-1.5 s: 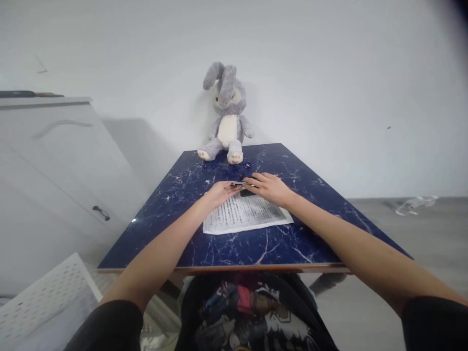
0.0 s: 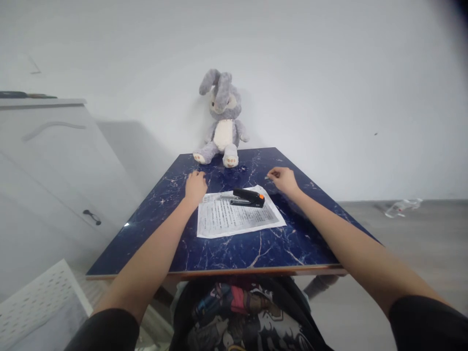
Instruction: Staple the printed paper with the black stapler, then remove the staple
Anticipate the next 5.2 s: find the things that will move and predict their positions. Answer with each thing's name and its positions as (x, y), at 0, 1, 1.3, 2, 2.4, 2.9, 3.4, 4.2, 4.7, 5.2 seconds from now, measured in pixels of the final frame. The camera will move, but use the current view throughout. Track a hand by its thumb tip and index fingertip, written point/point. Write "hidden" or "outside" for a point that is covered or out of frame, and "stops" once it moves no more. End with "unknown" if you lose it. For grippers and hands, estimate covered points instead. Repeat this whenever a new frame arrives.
black stapler with orange button: (248, 198) (244, 197) (245, 196) (245, 197) (245, 196) (244, 195) (242, 200) (285, 185) (232, 182) (237, 201)
printed paper: (239, 214) (239, 214) (239, 214) (239, 214) (239, 214) (240, 216) (239, 217) (288, 202) (230, 198) (225, 216)
strip of staples: hidden (223, 184) (222, 186) (224, 192) (224, 194) (225, 190) (220, 188) (222, 189) (207, 178) hidden
left hand: (207, 180)/(210, 176) (229, 186)/(230, 185) (231, 188)/(230, 188) (232, 199)/(231, 198) (229, 200)/(232, 199) (230, 198)/(232, 195) (227, 192)/(229, 190) (226, 191)/(230, 191) (204, 179)/(212, 178) (225, 193)/(229, 192)
right hand: (268, 175)/(267, 177) (243, 203)/(242, 196) (244, 202)/(243, 197) (245, 202)/(243, 196) (245, 202)/(244, 197) (243, 199)/(243, 195) (241, 207)/(240, 202) (290, 185)/(282, 187) (238, 184)/(232, 183) (240, 207)/(240, 203)

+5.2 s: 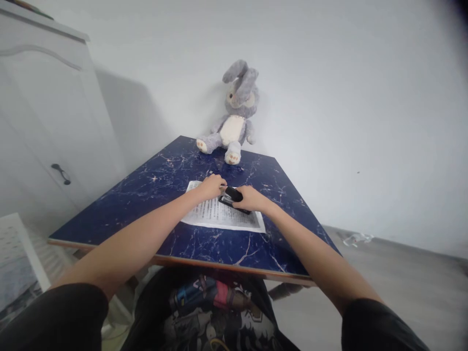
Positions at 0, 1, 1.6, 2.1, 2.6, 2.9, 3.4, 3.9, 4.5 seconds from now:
black stapler with orange button: (233, 198) (265, 193) (262, 200) (272, 198) (275, 194) (253, 187) (235, 194) (238, 184) (246, 181)
left hand: (222, 187)/(226, 187) (225, 185)/(230, 183) (224, 183)/(230, 183) (223, 186)/(230, 186) (228, 193)/(233, 192) (225, 184)/(233, 184) (223, 169)/(227, 179) (218, 166)/(224, 174) (216, 170)/(219, 167)
right hand: (236, 205)/(236, 200) (269, 199)/(266, 193) (259, 205)/(263, 201) (237, 196)/(239, 193) (277, 198)/(277, 195) (255, 191)/(257, 190) (248, 198)/(241, 193) (246, 190)/(237, 182) (246, 188)/(246, 186)

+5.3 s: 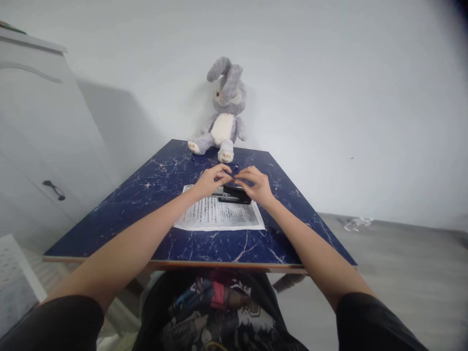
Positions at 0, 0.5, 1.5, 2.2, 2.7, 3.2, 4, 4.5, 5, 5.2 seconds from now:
black stapler with orange button: (235, 195) (235, 195) (235, 195) (235, 195) (235, 195) (235, 195) (232, 193) (269, 203) (254, 185) (227, 180)
printed paper: (220, 210) (220, 210) (220, 210) (220, 210) (220, 210) (220, 210) (220, 210) (264, 229) (267, 208) (237, 201)
strip of staples: (231, 175) (223, 175) (210, 174) (217, 188) (218, 189) (218, 189) (219, 185) (209, 178) (210, 175) (201, 164)
left hand: (227, 176)/(229, 172) (205, 182)/(210, 180) (217, 175)/(218, 175) (221, 197)/(221, 194) (221, 199)/(221, 196) (221, 199)/(220, 197) (223, 200)/(226, 188) (218, 181)/(217, 182) (217, 174)/(217, 176) (209, 164)/(211, 166)
right hand: (237, 180)/(235, 179) (261, 182)/(258, 181) (250, 182)/(243, 180) (252, 186)/(240, 185) (252, 187)/(240, 187) (251, 187)/(240, 188) (227, 198)/(225, 192) (273, 205)/(268, 200) (258, 184)/(251, 180) (230, 179)/(225, 178)

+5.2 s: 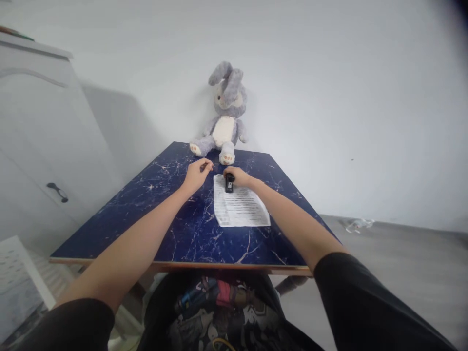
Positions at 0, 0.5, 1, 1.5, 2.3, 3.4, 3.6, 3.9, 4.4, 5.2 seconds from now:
black stapler with orange button: (230, 182) (241, 196) (236, 197) (236, 197) (236, 197) (268, 191) (266, 191) (264, 191) (264, 193) (262, 197)
printed paper: (240, 203) (234, 217) (224, 210) (223, 211) (225, 207) (225, 207) (225, 207) (225, 207) (224, 205) (222, 199)
left hand: (212, 166)/(213, 168) (210, 170)/(213, 172) (221, 192)/(224, 189) (220, 194)/(222, 189) (223, 192)/(222, 190) (218, 186)/(218, 186) (218, 185)/(219, 186) (218, 186)/(219, 186) (216, 184)/(217, 184) (213, 180)/(214, 179)
right hand: (233, 181)/(227, 180) (252, 197)/(246, 194) (244, 193)/(236, 186) (216, 174)/(211, 173) (229, 183)/(229, 182) (263, 196)/(259, 190) (261, 197)/(257, 192) (260, 197)/(256, 190) (261, 199)/(259, 192) (260, 204)/(256, 199)

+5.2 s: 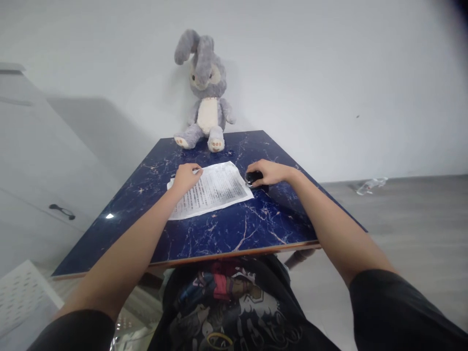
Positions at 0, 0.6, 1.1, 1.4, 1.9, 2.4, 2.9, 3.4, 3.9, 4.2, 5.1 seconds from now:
black stapler with orange button: (254, 179) (269, 174) (267, 167) (235, 175) (228, 184) (225, 183) (221, 176) (228, 181) stops
strip of staples: hidden hidden hidden hidden hidden hidden (209, 170) (200, 157) hidden hidden hidden
left hand: (201, 171)/(203, 170) (203, 173)/(205, 171) (218, 186)/(220, 180) (214, 170)/(217, 172) (209, 162)/(215, 171) (203, 157)/(211, 168) (203, 164)/(209, 168) (204, 163)/(201, 152) (224, 180)/(230, 159) (200, 161)/(205, 158) (184, 168)/(187, 163)
right hand: (252, 186)/(248, 182) (234, 183)/(236, 177) (269, 170)/(268, 167) (235, 178)/(237, 175) (242, 186)/(233, 182) (231, 190)/(223, 182) (232, 176)/(218, 175) (232, 187)/(229, 181) (220, 180)/(218, 181) (245, 158)/(244, 159) (256, 160)/(255, 160)

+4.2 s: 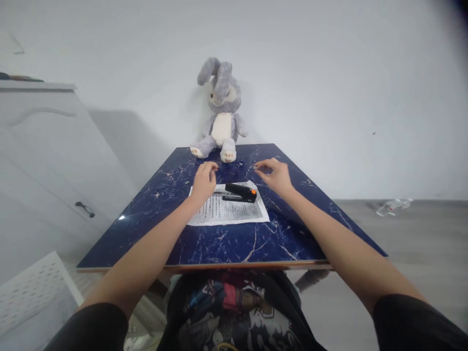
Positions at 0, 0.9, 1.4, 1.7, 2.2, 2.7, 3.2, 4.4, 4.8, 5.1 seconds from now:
strip of staples: hidden hidden (214, 179) (215, 183) (215, 185) (216, 187) (216, 186) (217, 186) (205, 186) (214, 184)
left hand: (214, 171)/(219, 168) (198, 176)/(201, 171) (222, 184)/(222, 183) (222, 189)/(224, 187) (223, 193)/(223, 191) (223, 196)/(224, 191) (223, 196)/(223, 192) (223, 196)/(224, 194) (209, 197)/(214, 194) (219, 193)/(220, 189)
right hand: (257, 170)/(256, 171) (268, 172)/(266, 172) (255, 179)/(253, 180) (255, 181)/(252, 182) (254, 183)/(251, 185) (254, 185)/(251, 187) (253, 185)/(251, 188) (251, 187)/(250, 190) (250, 182)/(249, 185) (238, 200)/(238, 193)

